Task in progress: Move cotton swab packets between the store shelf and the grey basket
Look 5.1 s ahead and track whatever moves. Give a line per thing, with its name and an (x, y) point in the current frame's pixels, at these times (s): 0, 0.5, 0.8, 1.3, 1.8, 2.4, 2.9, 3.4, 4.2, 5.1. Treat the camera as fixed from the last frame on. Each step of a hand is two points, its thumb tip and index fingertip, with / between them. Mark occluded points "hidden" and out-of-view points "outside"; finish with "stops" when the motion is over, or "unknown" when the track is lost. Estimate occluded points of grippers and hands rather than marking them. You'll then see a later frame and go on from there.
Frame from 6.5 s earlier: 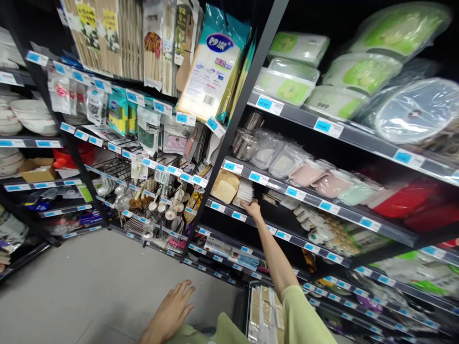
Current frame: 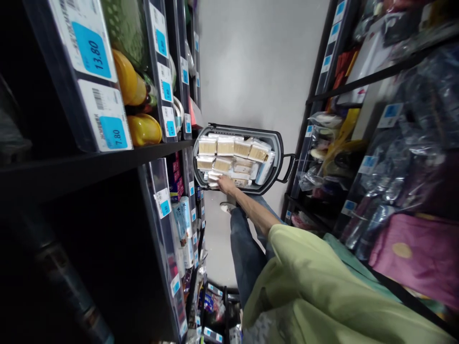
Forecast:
bunch of white-topped cotton swab packets: (215, 180) (235, 197) (241, 249) outside outside outside outside outside outside outside
right hand: (217, 187)/(217, 185) (239, 211)/(238, 204) (265, 324)/(239, 260) unknown

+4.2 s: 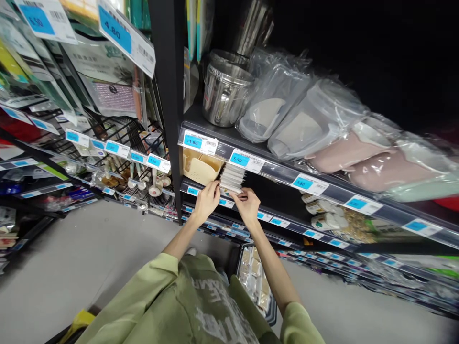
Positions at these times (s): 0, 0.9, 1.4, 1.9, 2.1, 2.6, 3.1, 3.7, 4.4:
bunch of cotton swab packets with green logo: hidden hidden hidden hidden hidden (265, 274) (253, 275) (251, 270) (253, 276)
left hand: (219, 188)/(221, 182) (223, 192)/(220, 185) (229, 232)/(233, 227) (275, 268)/(275, 270) (279, 271)/(278, 271) (259, 263)/(261, 263) (255, 269)/(257, 272) (253, 261)/(253, 265) (252, 267)/(253, 271)
right hand: (231, 191)/(239, 191) (236, 195)/(246, 191) (253, 248)/(250, 246) (286, 286)/(284, 287) (294, 297)/(295, 297) (268, 292)/(272, 291) (248, 278)/(250, 276) (247, 276)/(249, 274) (253, 278)/(252, 279)

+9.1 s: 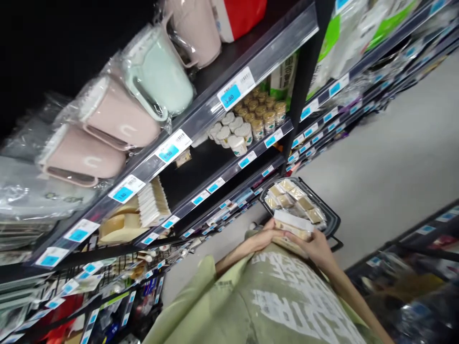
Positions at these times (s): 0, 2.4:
bunch of cotton swab packets with green logo: (292, 231) (272, 221)
left hand: (290, 234)/(287, 222) (266, 216)/(278, 224)
right hand: (286, 233)/(291, 226) (273, 230)/(277, 209)

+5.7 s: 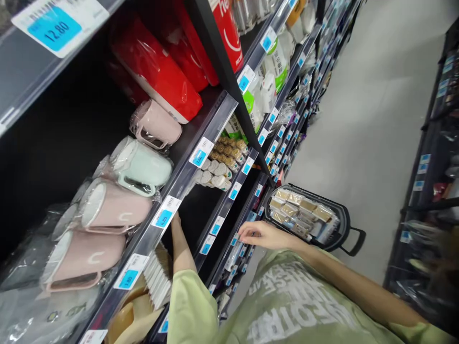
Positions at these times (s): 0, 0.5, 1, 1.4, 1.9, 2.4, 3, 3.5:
bunch of wooden-stick cotton swab packets: (323, 213) (323, 213) (323, 213) (323, 213) (323, 213) (328, 210) (314, 204) (329, 212)
right hand: (241, 240)/(239, 236) (278, 227)/(274, 227) (325, 201)/(328, 201) (353, 217)/(361, 221) (336, 226)/(343, 227) (325, 211)/(332, 206) (314, 204)/(313, 203) (330, 213)/(335, 214)

